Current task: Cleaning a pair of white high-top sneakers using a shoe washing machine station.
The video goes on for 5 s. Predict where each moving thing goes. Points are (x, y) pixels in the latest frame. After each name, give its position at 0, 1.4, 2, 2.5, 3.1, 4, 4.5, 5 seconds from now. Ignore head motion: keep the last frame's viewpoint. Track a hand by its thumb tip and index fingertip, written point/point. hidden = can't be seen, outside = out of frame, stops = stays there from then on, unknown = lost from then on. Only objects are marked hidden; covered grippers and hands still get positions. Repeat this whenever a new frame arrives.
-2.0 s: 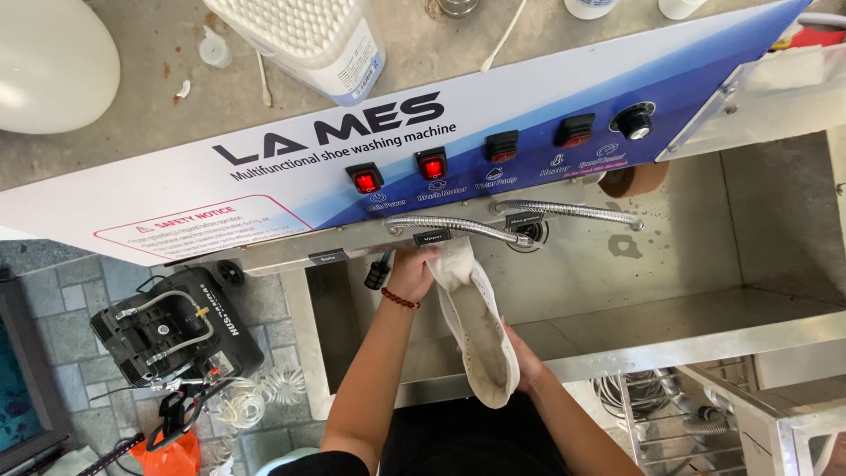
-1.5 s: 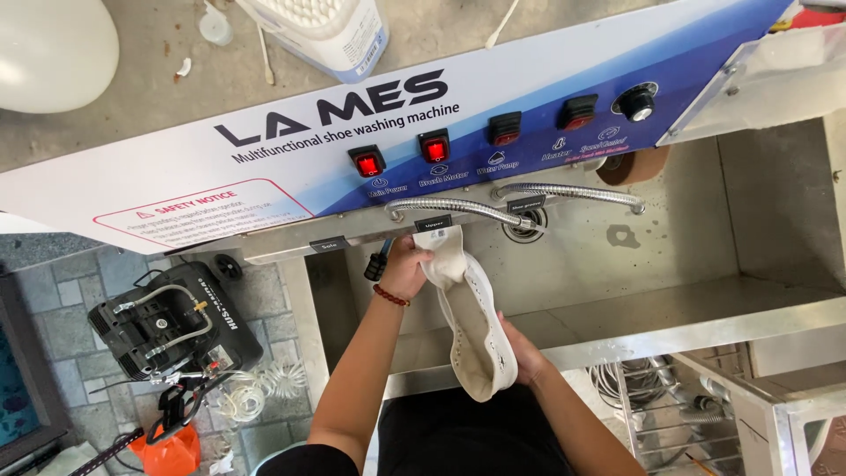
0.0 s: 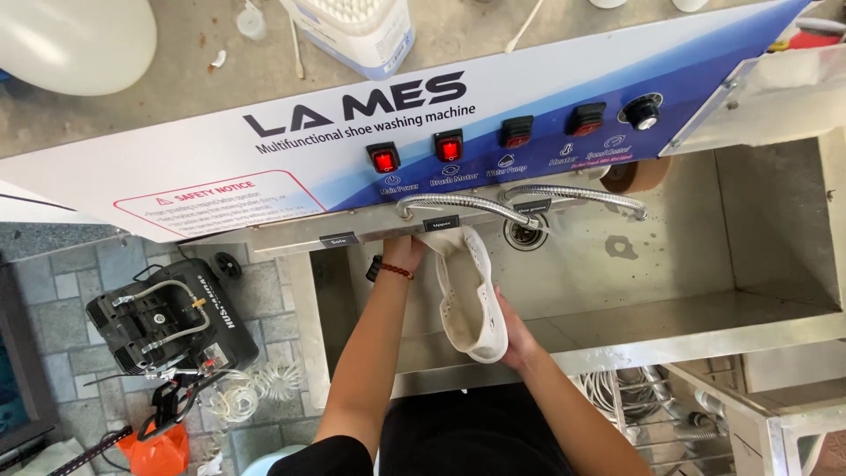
white high-top sneaker: (467, 288) (471, 287) (455, 312) (432, 278) (463, 343) (430, 337) (431, 335) (424, 328)
left hand: (407, 209)/(410, 201) (459, 297)/(456, 305) (409, 315)/(458, 282) (450, 313)/(387, 259) (452, 323)/(421, 281) (404, 381)/(395, 319) (397, 370)/(403, 311) (384, 341)/(393, 305)
right hand: (498, 288)/(472, 286) (495, 288)/(462, 289) (482, 310)/(448, 318) (508, 305)/(504, 297) (492, 362)/(469, 341) (450, 335)/(439, 318) (452, 342)/(447, 321) (457, 321)/(446, 303)

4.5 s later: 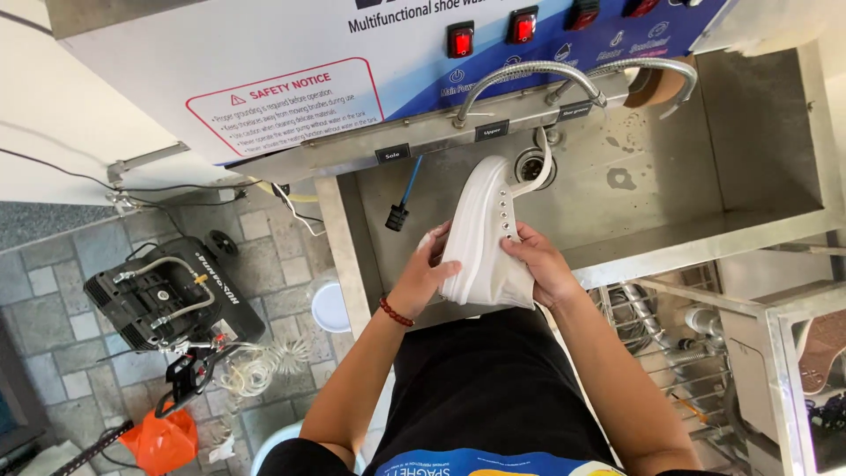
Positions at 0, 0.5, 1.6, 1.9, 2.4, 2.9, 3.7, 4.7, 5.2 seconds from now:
white high-top sneaker: (484, 238) (471, 239) (441, 188) (435, 196) (435, 192) (484, 207) (666, 117) (668, 131) (681, 115)
left hand: (460, 267)/(451, 223) (436, 251)/(436, 225) (399, 183)/(401, 178) (404, 197)/(394, 175) (397, 184)/(394, 174) (467, 209)/(442, 194) (666, 133)/(634, 120) (671, 129)/(632, 122) (692, 104)/(658, 109)
right hand: (505, 241)/(496, 226) (505, 226)/(489, 215) (430, 194)/(421, 190) (433, 215)/(424, 201) (424, 192)/(415, 187) (514, 221)/(492, 218) (684, 127)/(666, 122) (679, 152)/(664, 130) (685, 135)/(671, 119)

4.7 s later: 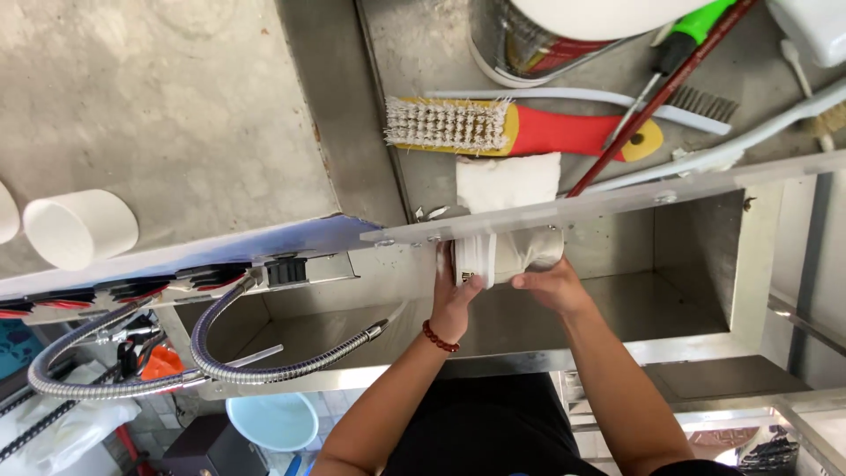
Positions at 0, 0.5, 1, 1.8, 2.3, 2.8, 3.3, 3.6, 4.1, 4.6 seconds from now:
white high-top sneaker: (504, 254) (513, 244) (520, 244) (508, 244) (510, 245) (499, 244) (502, 251) (497, 278) (501, 281) (505, 290)
left hand: (481, 274)/(464, 234) (496, 259)/(484, 232) (502, 271)/(487, 232) (482, 261)/(481, 233) (488, 256)/(477, 230) (474, 261)/(476, 241) (475, 274)/(465, 237) (441, 287)/(461, 250) (451, 300)/(459, 249) (459, 351)/(458, 256)
right hand: (515, 280)/(515, 237) (520, 265)/(521, 229) (534, 270)/(532, 229) (519, 257)/(521, 218) (522, 263)/(521, 222) (510, 253)/(509, 219) (514, 267)/(515, 230) (513, 339)/(510, 284) (517, 346)/(510, 302) (523, 357)/(514, 296)

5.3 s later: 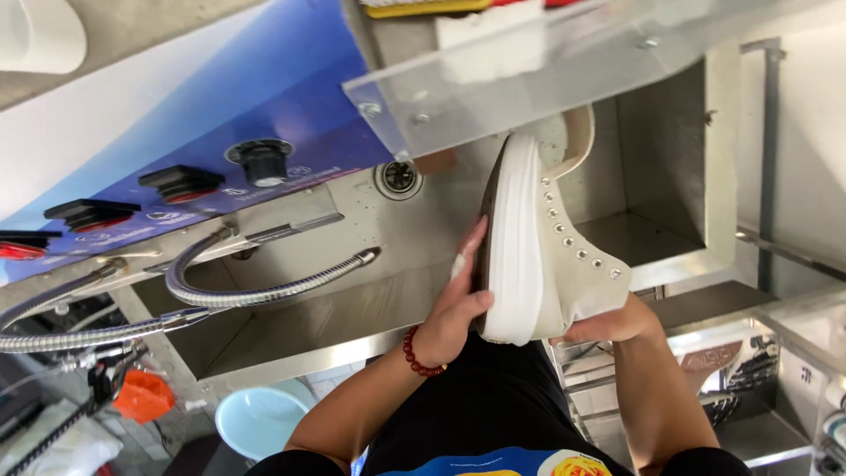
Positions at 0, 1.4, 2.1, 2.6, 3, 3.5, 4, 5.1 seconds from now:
white high-top sneaker: (542, 251) outside (413, 402) (244, 295) (217, 250) (211, 257) (212, 257) (182, 341)
left hand: (489, 291)/(484, 219) outside (352, 461)/(367, 366) (196, 314)/(208, 279) (184, 241)/(200, 234) (178, 233)/(193, 218) (182, 240)/(195, 225) (77, 402)/(117, 340)
right hand: (558, 340)/(539, 282) outside (435, 449)/(428, 404) (271, 336)/(267, 304) (193, 272)/(193, 243) (167, 280)/(177, 242) (180, 270)/(182, 248) (235, 386)/(231, 345)

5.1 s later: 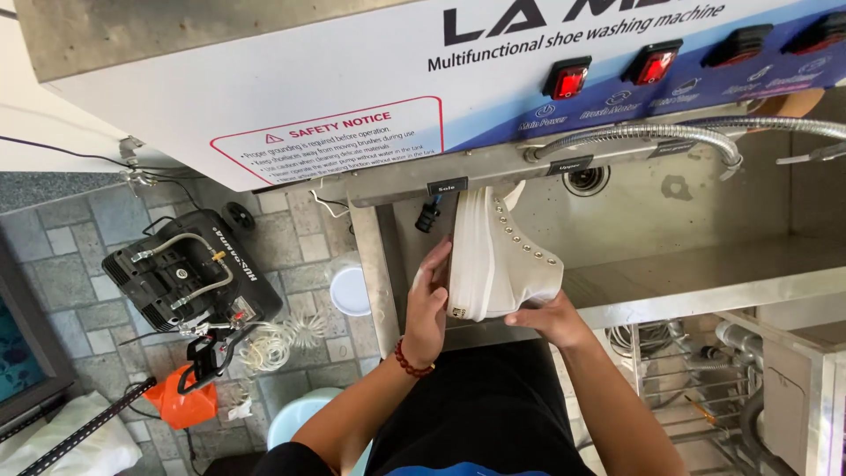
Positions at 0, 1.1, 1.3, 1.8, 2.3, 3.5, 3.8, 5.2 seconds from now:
white high-top sneaker: (496, 258) (537, 283) (567, 299) (819, 398) outside outside outside (781, 139)
left hand: (440, 287)/(449, 244) (501, 357)/(507, 291) (527, 385)/(538, 317) outside/(789, 417) outside outside outside (788, 141)/(749, 124)
right hand: (509, 320)/(504, 281) (545, 362)/(540, 322) (566, 387)/(564, 353) (722, 475)/(753, 442) outside outside outside (793, 154)/(771, 129)

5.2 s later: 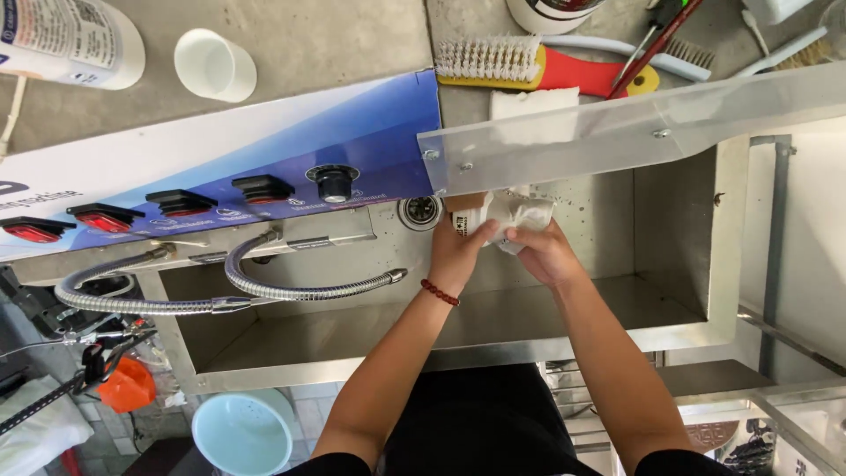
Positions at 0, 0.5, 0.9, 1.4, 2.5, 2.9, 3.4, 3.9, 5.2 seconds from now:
white high-top sneaker: (502, 216) (503, 221) (509, 227) (507, 224) (528, 289) (549, 314) (557, 336) (560, 342) (511, 238)
left hand: (494, 222)/(477, 197) (502, 237)/(477, 214) (512, 251)/(469, 207) (506, 242)/(478, 209) (496, 318)/(499, 257) (504, 339)/(512, 310) (501, 372)/(490, 347) (487, 374)/(515, 325) (467, 217)/(468, 213)
right hand: (510, 232)/(507, 201) (519, 246)/(513, 210) (527, 259)/(519, 217) (516, 251)/(515, 217) (492, 349)/(490, 325) (495, 377)/(495, 334) (494, 398)/(488, 357) (499, 404)/(497, 356) (476, 284)/(479, 265)

